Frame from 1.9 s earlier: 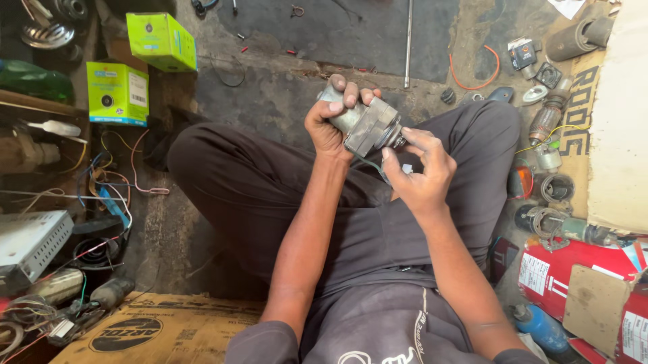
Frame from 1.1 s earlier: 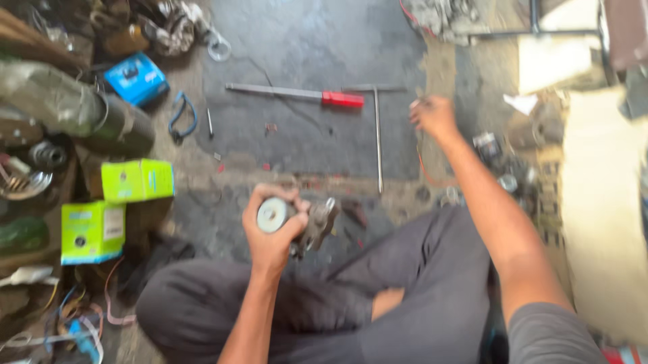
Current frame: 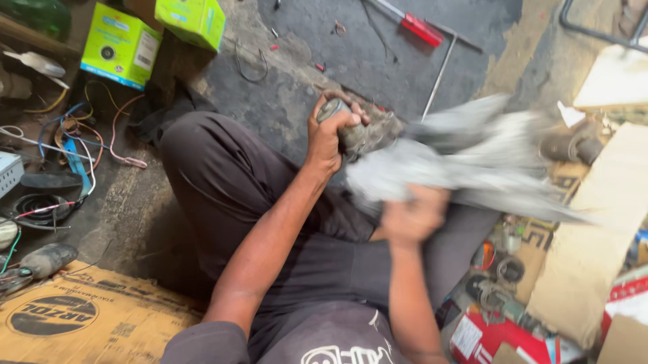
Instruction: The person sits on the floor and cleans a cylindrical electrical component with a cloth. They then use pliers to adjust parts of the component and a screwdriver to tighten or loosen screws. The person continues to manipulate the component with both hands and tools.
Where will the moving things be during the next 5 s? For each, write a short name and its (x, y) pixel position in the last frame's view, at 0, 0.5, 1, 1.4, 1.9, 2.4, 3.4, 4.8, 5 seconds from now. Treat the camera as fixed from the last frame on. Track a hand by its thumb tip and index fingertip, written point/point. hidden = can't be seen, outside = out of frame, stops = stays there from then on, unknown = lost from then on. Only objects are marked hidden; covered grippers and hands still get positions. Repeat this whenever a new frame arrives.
cylindrical metal starter motor: (352, 123) (337, 135) (333, 138) (327, 135) (316, 122) (325, 128) (305, 145) (349, 177) (350, 183)
grey-white cleaning cloth: (456, 162) (379, 134) (349, 166) (349, 141) (419, 155) (489, 170) (477, 154) stops
left hand: (352, 120)/(345, 102) (344, 131)/(338, 114) (325, 126)/(323, 113) (321, 127)/(320, 118) (291, 113)/(291, 98) (298, 114)/(303, 99) (274, 121)/(301, 109) (363, 177)/(367, 160) (365, 188)/(368, 161)
right hand: (406, 190)/(418, 181) (371, 144)/(392, 122) (344, 169)/(353, 157) (342, 164)/(347, 166) unknown

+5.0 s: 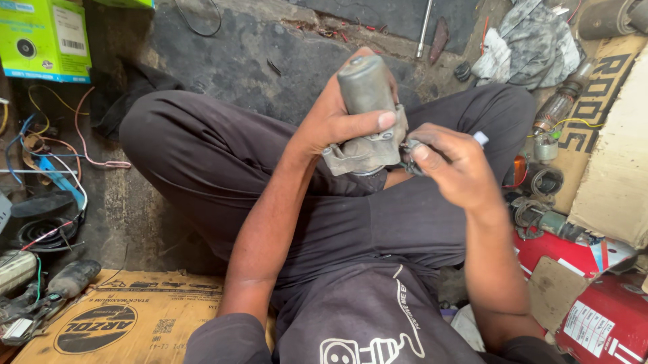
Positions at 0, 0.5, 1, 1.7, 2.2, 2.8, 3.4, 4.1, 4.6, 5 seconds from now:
cylindrical metal starter motor: (369, 116) (362, 114) (368, 119) (372, 121) (352, 106) (360, 101) (300, 85) (388, 60) (367, 78) (367, 75)
pink-handled pliers: hidden hidden hidden hidden outside outside outside (449, 144) (529, 168) (431, 154)
left hand: (391, 119)/(387, 84) (382, 103)/(381, 86) (383, 99)/(387, 86) (398, 116)/(384, 86) (378, 90)/(346, 70) (382, 111)/(368, 81) (305, 72)/(308, 65) (430, 68)/(393, 35) (366, 56)/(369, 58) (359, 53)/(364, 55)
right hand: (412, 149)/(406, 149) (412, 160)/(412, 136) (413, 150)/(419, 136) (418, 148)/(411, 143) (397, 117)/(389, 104) (396, 70)/(362, 98) outside (395, 168)/(395, 137) (405, 167)/(394, 142) (381, 169)/(373, 141)

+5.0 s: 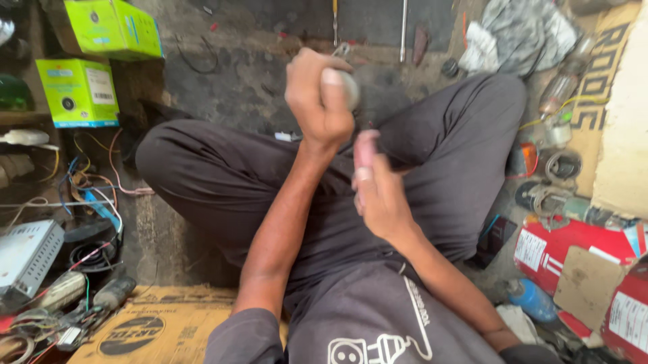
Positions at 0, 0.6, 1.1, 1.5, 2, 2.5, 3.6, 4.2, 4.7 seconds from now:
cylindrical metal starter motor: (344, 89) (344, 97) (333, 101) (334, 103) (336, 100) (330, 94) (322, 100) (332, 104) (333, 111)
pink-handled pliers: (366, 147) (366, 151) (410, 139) (381, 138) (385, 127) (384, 116) (340, 128) (333, 142) (406, 125)
left hand: (332, 72)/(340, 73) (330, 82)/(340, 77) (317, 82)/(332, 82) (320, 84)/(335, 87) (325, 79)/(333, 82) (318, 74)/(330, 75) (323, 88)/(322, 84) (324, 93)/(325, 89) (340, 98)/(349, 98)
right hand: (374, 172)/(365, 148) (375, 164)/(363, 153) (427, 158)/(424, 127) (401, 153)/(396, 129) (404, 135)/(401, 124) (394, 121)/(405, 112) (349, 166)/(351, 145) (354, 175)/(361, 147) (391, 153)/(398, 121)

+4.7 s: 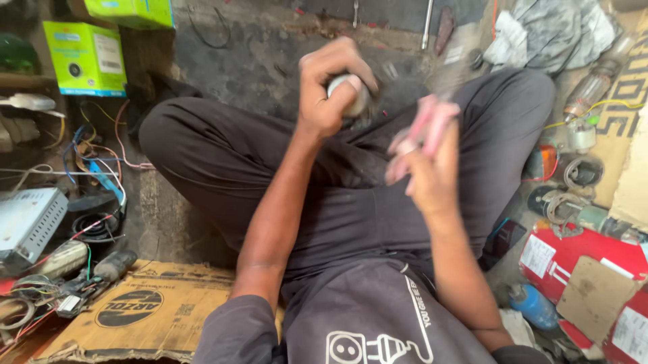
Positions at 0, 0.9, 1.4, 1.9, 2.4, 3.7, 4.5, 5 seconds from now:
cylindrical metal starter motor: (350, 95) (374, 113) (362, 109) (369, 111) (366, 113) (360, 98) (355, 98) (349, 104)
pink-handled pliers: (435, 113) (440, 119) (436, 158) (395, 154) (448, 172) (420, 120) (416, 103) (413, 123)
left hand: (360, 81)/(369, 82) (401, 107)/(382, 100) (385, 92)/(368, 98) (380, 96)/(368, 97) (386, 102)/(373, 100) (372, 82)/(372, 85) (362, 79)/(368, 83) (366, 91)/(371, 93)
right hand: (406, 145)/(417, 112) (433, 133)/(434, 109) (423, 176)/(410, 159) (401, 180)/(397, 168) (419, 174)/(410, 167) (427, 130)/(447, 105) (432, 114)/(440, 75) (414, 131)/(435, 98)

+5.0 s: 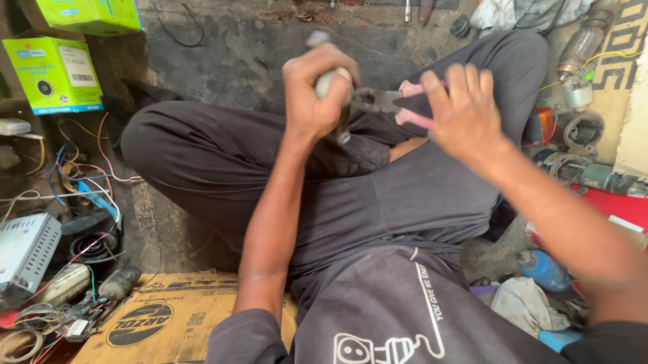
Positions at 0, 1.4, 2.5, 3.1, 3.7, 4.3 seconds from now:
cylindrical metal starter motor: (335, 91) (375, 49) (330, 78) (352, 74) (352, 65) (342, 78)
pink-handled pliers: (403, 103) (427, 88) (375, 116) (367, 124) (388, 122) (422, 104)
left hand: (351, 75)/(356, 77) (397, 53)/(364, 25) (335, 66)/(334, 63) (332, 62)/(341, 55) (341, 46)/(347, 47) (327, 46)/(343, 58)
right hand: (405, 112)/(423, 74) (378, 118)/(383, 92) (360, 167)/(362, 116) (364, 165)/(366, 143) (373, 151)/(380, 105) (446, 122)/(430, 101)

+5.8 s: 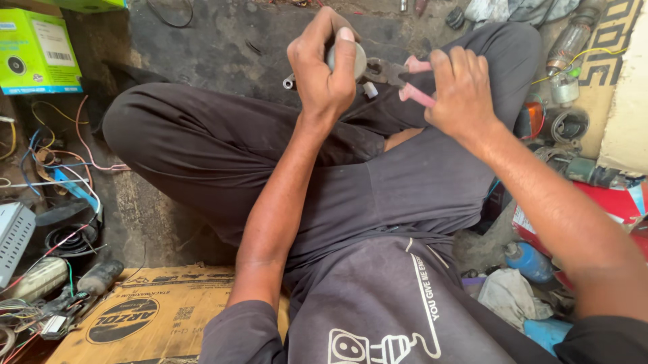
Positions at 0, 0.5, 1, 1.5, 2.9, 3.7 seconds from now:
cylindrical metal starter motor: (351, 63) (356, 70) (331, 75) (328, 71) (334, 90) (352, 87)
pink-handled pliers: (407, 78) (411, 69) (394, 90) (387, 95) (407, 27) (407, 27)
green-handled screwdriver: outside outside outside outside hidden (379, 12)
left hand: (346, 30)/(346, 43) (356, 47)/(364, 52) (342, 63)/(349, 64) (329, 54)/(337, 55) (349, 54)/(346, 60) (361, 45)/(367, 64)
right hand: (415, 89)/(435, 59) (423, 79)/(430, 36) (396, 108)/(415, 68) (407, 117)/(412, 72) unknown

